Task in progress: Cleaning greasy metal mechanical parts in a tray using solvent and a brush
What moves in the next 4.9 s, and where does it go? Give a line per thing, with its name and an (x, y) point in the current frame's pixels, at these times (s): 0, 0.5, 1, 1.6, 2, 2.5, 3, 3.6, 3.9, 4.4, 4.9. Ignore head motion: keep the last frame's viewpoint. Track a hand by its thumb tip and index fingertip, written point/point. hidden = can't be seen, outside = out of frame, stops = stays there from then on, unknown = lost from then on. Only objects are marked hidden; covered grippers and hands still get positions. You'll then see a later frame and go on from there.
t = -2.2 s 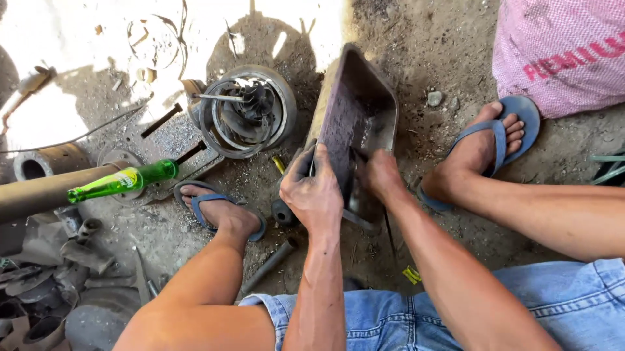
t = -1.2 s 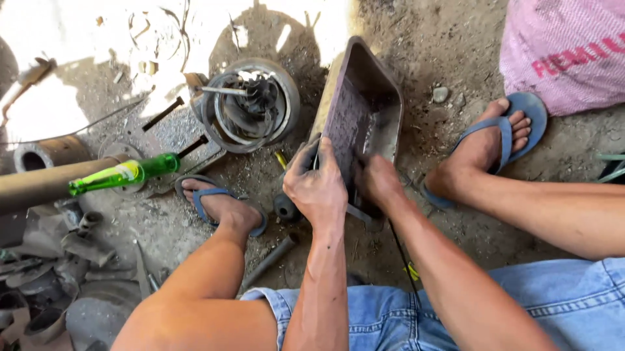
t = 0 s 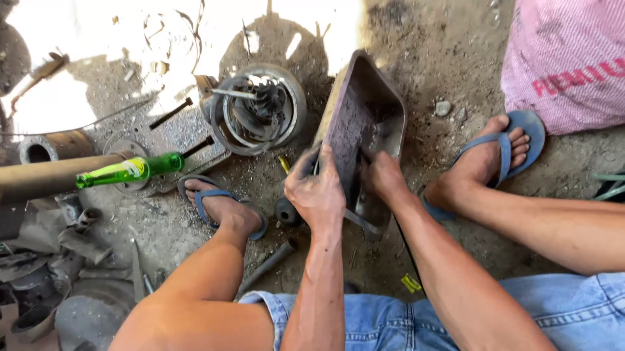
long thin metal scraper: (395, 222) (396, 219) (397, 226) (394, 211) (393, 198) (392, 210) (399, 239) (401, 245) (403, 239) (405, 247) (408, 228)
left hand: (327, 146)/(321, 144) (329, 142)/(322, 143) (326, 149)/(320, 148) (327, 153)/(322, 153) (327, 149)/(322, 150) (328, 150)/(323, 148) (335, 158)/(326, 143) (331, 158)/(324, 147) (336, 159)/(326, 148) (328, 161)/(320, 152) (326, 163)/(318, 153)
right hand: (360, 167)/(366, 167) (354, 153)/(362, 156) (365, 173)/(366, 172) (361, 162)/(358, 155) (362, 145)/(362, 139) (365, 151)/(369, 152) (364, 187)/(366, 186) (362, 193)/(359, 192) (368, 185)/(368, 181) (366, 195)/(365, 191) (372, 177)/(371, 173)

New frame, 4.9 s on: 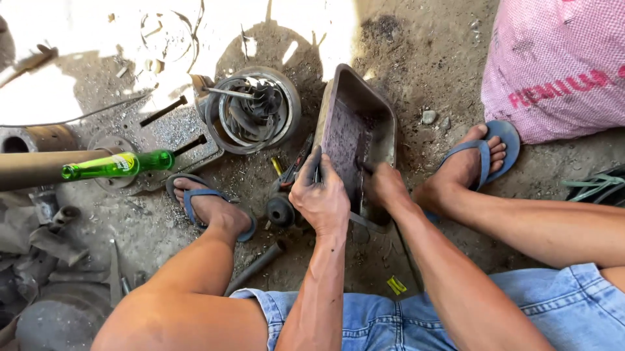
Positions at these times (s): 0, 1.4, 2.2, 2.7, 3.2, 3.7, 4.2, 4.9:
long thin metal scraper: (396, 228) (399, 235) (394, 225) (394, 226) (396, 232) (402, 221) (396, 213) (401, 206)
right hand: (363, 178)/(362, 175) (360, 187)/(360, 184) (363, 176)/(362, 175) (362, 175)/(369, 176) (357, 177)/(357, 177) (367, 170)/(373, 168) (360, 164)/(366, 164) (366, 161)/(374, 159)

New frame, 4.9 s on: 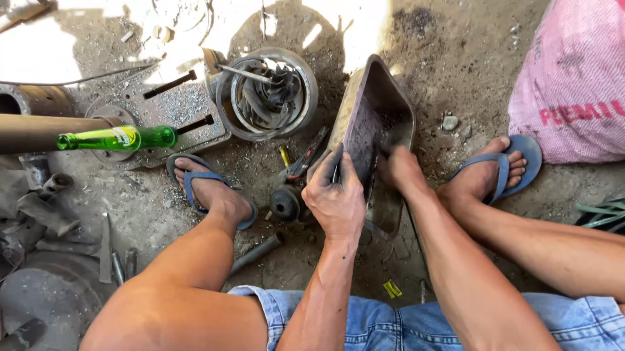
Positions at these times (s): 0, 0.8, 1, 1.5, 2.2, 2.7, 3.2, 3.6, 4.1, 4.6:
rectangular metal tray: (374, 139) (375, 140) (375, 138) (376, 139) (377, 140) (376, 138) (374, 137) (379, 141) outside (401, 1)
long thin metal scraper: (409, 213) (407, 211) (408, 213) (409, 215) (406, 203) (409, 192) (406, 192) (421, 184) (430, 192) (430, 196)
left hand: (344, 156)/(338, 146) (346, 156)/(340, 146) (346, 156)/(340, 145) (346, 155)/(339, 145) (345, 155)/(337, 145) (344, 155)/(336, 144) (342, 154)/(335, 143) (346, 162)/(330, 142) (399, 88)/(429, 30) (365, 4)/outside
right hand: (379, 162)/(387, 160) (378, 154)/(383, 155) (381, 161)/(385, 163) (379, 166)/(383, 165) (380, 153)/(387, 154) (379, 138)/(383, 138) (379, 142)/(381, 142) (393, 130)/(393, 125) (424, 125)/(420, 125) (427, 129)/(419, 131)

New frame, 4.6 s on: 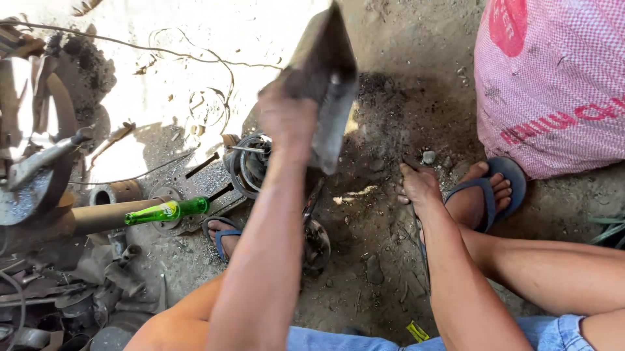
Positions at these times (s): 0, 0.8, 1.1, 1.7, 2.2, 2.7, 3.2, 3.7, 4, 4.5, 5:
rectangular metal tray: (322, 86) (326, 186) (327, 186) (333, 190) (334, 181) (331, 184) stops
long thin metal scraper: (419, 224) (418, 211) (471, 157) (391, 270) (378, 281) (377, 269) (382, 277) (393, 275) (395, 279) (388, 257) (394, 257)
left hand: (297, 94)/(309, 78) (326, 198)/(319, 185) (322, 200)/(317, 187) (311, 203)/(311, 186) (312, 198)/(310, 186) (310, 201)/(306, 190) (310, 198)/(308, 190) stops
right hand: (401, 164)/(396, 167) (408, 148)/(415, 138) (446, 116)/(452, 111) (356, 216)/(356, 213) (344, 230)/(347, 224) (347, 214)/(354, 212) (354, 218)/(357, 213) (356, 225)/(364, 225) (353, 226)/(363, 227) (353, 207)/(366, 208) (356, 202)/(365, 199)

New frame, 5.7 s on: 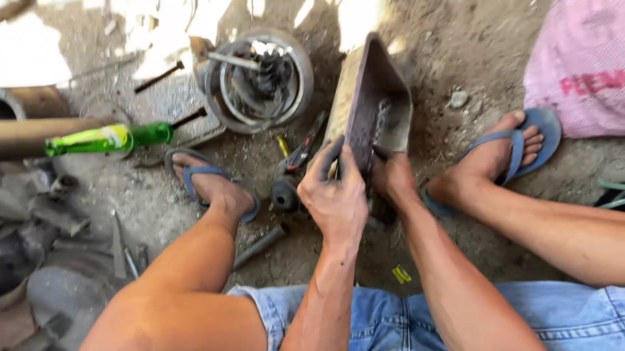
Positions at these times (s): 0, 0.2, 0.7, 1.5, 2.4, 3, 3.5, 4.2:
long thin metal scraper: (400, 219) (401, 220) (399, 216) (388, 198) (399, 199) (401, 206) (400, 205) (397, 195)
right hand: (368, 157)/(371, 156) (370, 163)/(375, 159) (369, 147)/(377, 152) (372, 138)/(380, 142) (375, 141)/(387, 147) (367, 141)/(371, 140) (372, 147)/(379, 145) (380, 130)/(384, 132)

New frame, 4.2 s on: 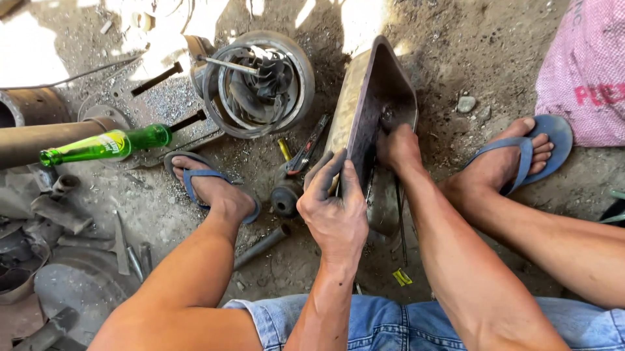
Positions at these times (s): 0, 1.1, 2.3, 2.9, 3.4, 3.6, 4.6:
long thin metal scraper: (399, 200) (413, 227) (399, 233) (399, 234) (402, 234) (401, 227) (415, 209)
left hand: (346, 163)/(343, 152) (345, 160)/(343, 148) (346, 158)/(342, 145) (345, 157)/(342, 144) (341, 158)/(339, 146) (340, 159)/(338, 144) (341, 151)/(340, 137)
right hand: (383, 134)/(387, 134) (373, 153)/(381, 149) (367, 165)/(368, 158) (370, 166)/(372, 155) (373, 165)/(373, 154) (373, 158)/(372, 145) (382, 167)/(387, 172)

